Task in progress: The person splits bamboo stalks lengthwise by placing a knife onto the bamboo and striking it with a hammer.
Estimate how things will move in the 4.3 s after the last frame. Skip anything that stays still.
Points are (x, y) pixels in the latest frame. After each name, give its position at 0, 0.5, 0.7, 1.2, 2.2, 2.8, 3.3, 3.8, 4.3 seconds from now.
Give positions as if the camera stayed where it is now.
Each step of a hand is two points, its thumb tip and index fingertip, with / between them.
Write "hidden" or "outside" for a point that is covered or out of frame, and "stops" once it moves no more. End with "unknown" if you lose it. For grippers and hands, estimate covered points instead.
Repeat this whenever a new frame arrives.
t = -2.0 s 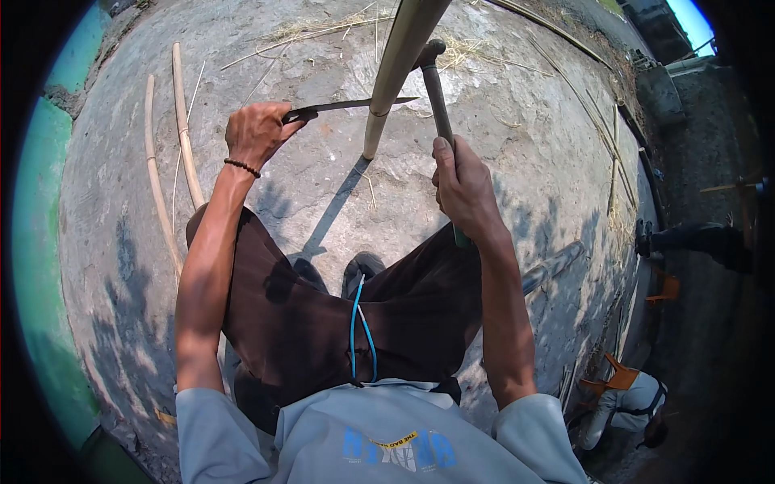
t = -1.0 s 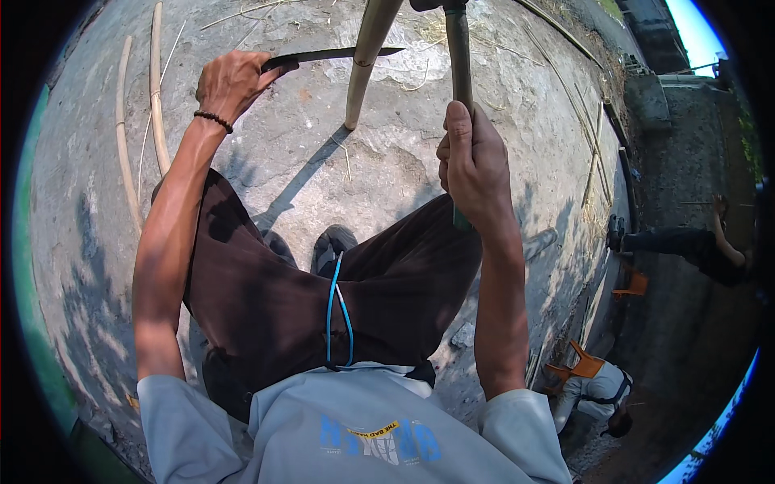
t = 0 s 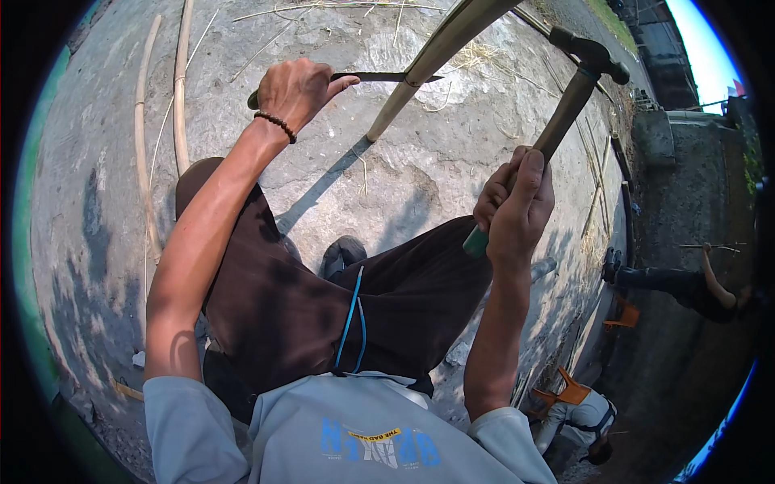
long dark-bladed knife: (351, 76) (358, 81) (348, 75) (361, 85) (365, 95) (378, 105) (361, 97) (357, 100) (355, 106)
ball-peen hammer with teal grip: (551, 136) (437, 143) (589, 104) (524, 103) (468, 119) (447, 127) (503, 100) (488, 113) (427, 141)
partly split bamboo stalk: (443, 46) (462, 48) (438, 37) (456, 43) (476, 35) (488, 67) (458, 48) (450, 45) (435, 50)
left hand: (356, 81)/(310, 87) (366, 84)/(329, 89) (361, 78)/(323, 89) (366, 88)/(338, 94) (359, 99)/(347, 107) (363, 113)/(347, 119) (361, 106)/(342, 110) (353, 106)/(334, 115) (352, 105)/(337, 114)
right hand: (535, 149)/(508, 166) (445, 159)/(441, 179) (570, 119)/(531, 124) (498, 125)/(482, 143) (465, 134)/(460, 147) (448, 133)/(447, 155) (481, 124)/(471, 149) (460, 125)/(451, 140) (436, 143)/(433, 161)

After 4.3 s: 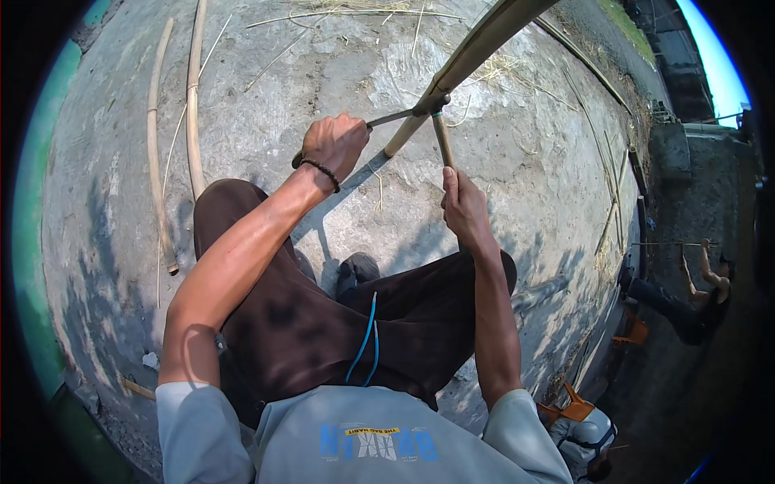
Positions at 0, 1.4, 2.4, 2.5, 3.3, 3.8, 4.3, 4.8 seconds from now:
long dark-bladed knife: (373, 122) (375, 126) (368, 129) (370, 136) (362, 150) (364, 145) (372, 163) (358, 159)
ball-peen hammer with teal grip: (448, 163) (521, 137) (482, 130) (432, 174) (419, 177) (454, 151) (413, 179) (440, 161)
partly split bamboo stalk: (460, 65) (453, 94) (449, 68) (454, 72) (439, 76) (443, 77) (484, 91) (445, 83)
left hand: (370, 121)/(354, 130) (375, 127)/(350, 132) (359, 135)/(347, 140) (355, 143)/(348, 146) (350, 155)/(341, 160) (344, 160)/(341, 167) (355, 165)/(352, 170) (343, 173)/(339, 177)
right hand: (457, 168)/(453, 184) (482, 147)/(468, 168) (457, 144)/(450, 160) (433, 163)/(434, 179) (422, 170)/(418, 189) (430, 162)/(424, 183) (413, 173)/(411, 192) (431, 167)/(422, 187)

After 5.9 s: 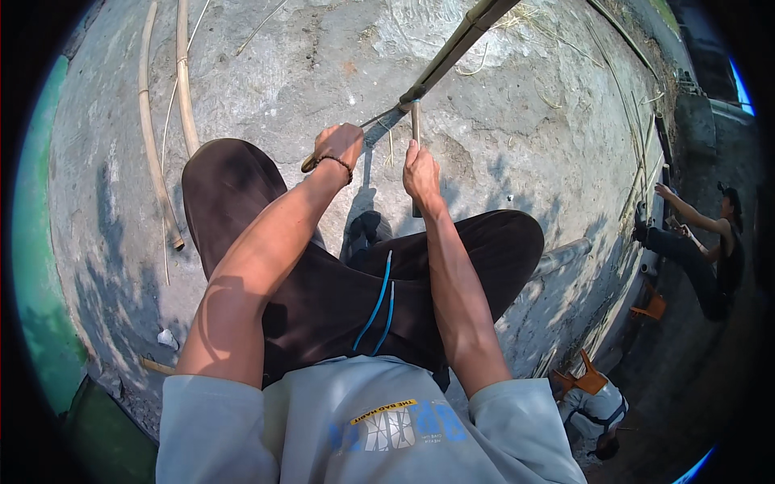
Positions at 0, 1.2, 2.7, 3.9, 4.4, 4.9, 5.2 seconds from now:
long dark-bladed knife: (366, 123) (366, 130) (307, 81) (334, 14) (351, 58) (420, 124) (420, 124)
ball-peen hammer with teal grip: (415, 142) (484, 117) (448, 144) (459, 131) stops
partly split bamboo stalk: (475, 23) outside outside hidden outside (577, 129) (613, 128)
left hand: (355, 134)/(352, 139) (353, 134)/(347, 140) (322, 87)/(323, 95) (371, 77)/(354, 74) (367, 123)/(364, 101) (388, 147)/(389, 138) (386, 142)/(387, 130)
right hand: (415, 142)/(412, 159) (488, 106)/(479, 117) (455, 85)/(459, 92) (365, 146)/(383, 101) unknown

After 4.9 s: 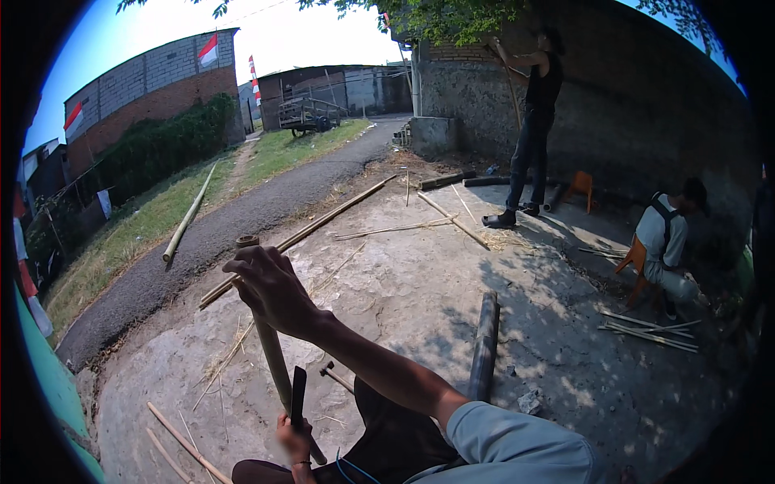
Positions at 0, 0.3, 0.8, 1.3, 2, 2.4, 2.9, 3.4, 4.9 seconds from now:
long dark-bladed knife: (298, 402) (298, 402) (286, 396) (298, 402) (271, 405) (275, 408) (262, 396) (288, 413) (277, 395)
ball-peen hammer with teal grip: (343, 382) (343, 382) (343, 382) (343, 382) (343, 382) (343, 382) (343, 382) (343, 382) (295, 360)
partly split bamboo stalk: (274, 357) (271, 346) (255, 371) (270, 349) (269, 374) (263, 371) (255, 377) (263, 373) (266, 372)
left hand: (301, 420)/(296, 417) (298, 419)/(292, 415) (290, 412)/(287, 410) (301, 429)/(295, 428) (279, 426)/(280, 435) (273, 424)/(275, 430) (259, 403)/(256, 409) (280, 422)/(275, 425) (272, 403)/(269, 409)
right hand: (237, 283)/(229, 265) (251, 251)/(246, 230) (209, 308)/(210, 289) (228, 279)/(233, 265) (257, 278)/(247, 268) (245, 281)/(239, 271) (207, 293)/(208, 288) (214, 292)/(211, 281) (312, 376)/(314, 372)

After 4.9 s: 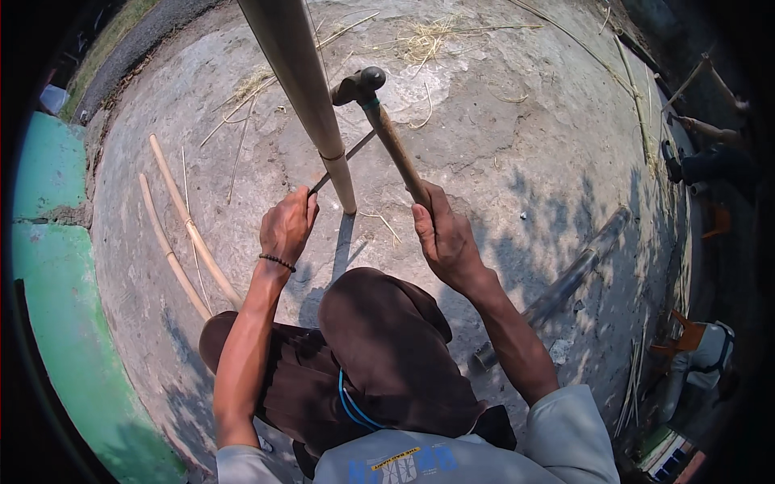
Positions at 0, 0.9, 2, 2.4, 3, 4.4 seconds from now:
long dark-bladed knife: (325, 179) (323, 199) (336, 180) (330, 182) (331, 191) (338, 206)
ball-peen hammer with teal grip: (402, 161) (417, 201) (455, 244) (415, 204) (393, 183) (379, 203)
partly split bamboo stalk: (323, 133) (306, 149) (324, 107) (318, 117) (300, 133) (314, 157)
left hand: (311, 193)/(302, 199) (313, 216)/(303, 220) (316, 196)/(319, 186) (317, 200)/(316, 189) (317, 209)/(316, 200) (323, 220)/(325, 211)
right hand: (416, 203)/(419, 188) (407, 230)/(408, 223) (466, 289)/(473, 273) (414, 213)/(413, 202) (390, 198)/(393, 183) (379, 208)/(388, 207)

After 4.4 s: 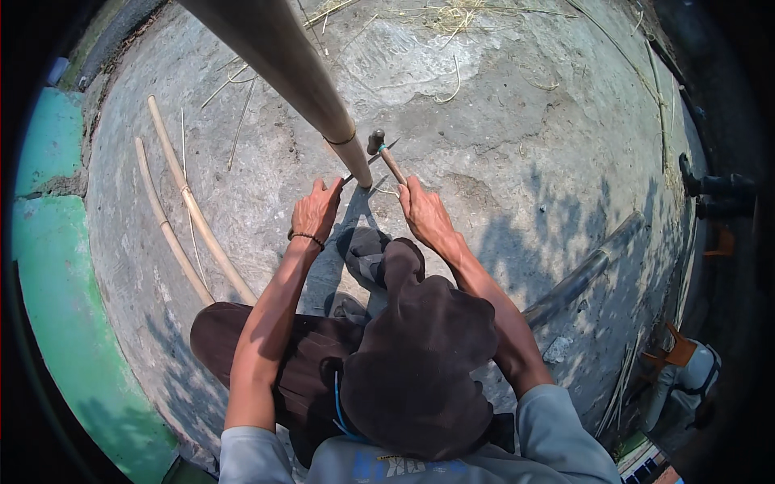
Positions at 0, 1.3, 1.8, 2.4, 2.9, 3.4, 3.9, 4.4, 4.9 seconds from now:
long dark-bladed knife: (352, 175) (355, 182) (352, 185) (353, 186) (352, 183) (353, 188) (357, 190) (358, 150) (354, 148)
ball-peen hammer with teal grip: (401, 178) (404, 183) (408, 189) (419, 173) (420, 208) stops
partly split bamboo stalk: (329, 119) (330, 116) (328, 114) (361, 124) (379, 107) (370, 106) (453, 75) (405, 26) (405, 42)
left hand: (334, 190)/(337, 180) (340, 196)/(340, 189) (339, 197)/(340, 191) (337, 198)/(343, 186) (338, 194)/(342, 183) (347, 196)/(351, 184) (350, 198)/(352, 190) (344, 160)/(346, 152) (344, 159)/(344, 151)
right hand: (401, 183)/(411, 184) (399, 183)/(408, 185) (409, 185)/(417, 188) (409, 181)/(413, 181) (446, 146)/(478, 99) unknown

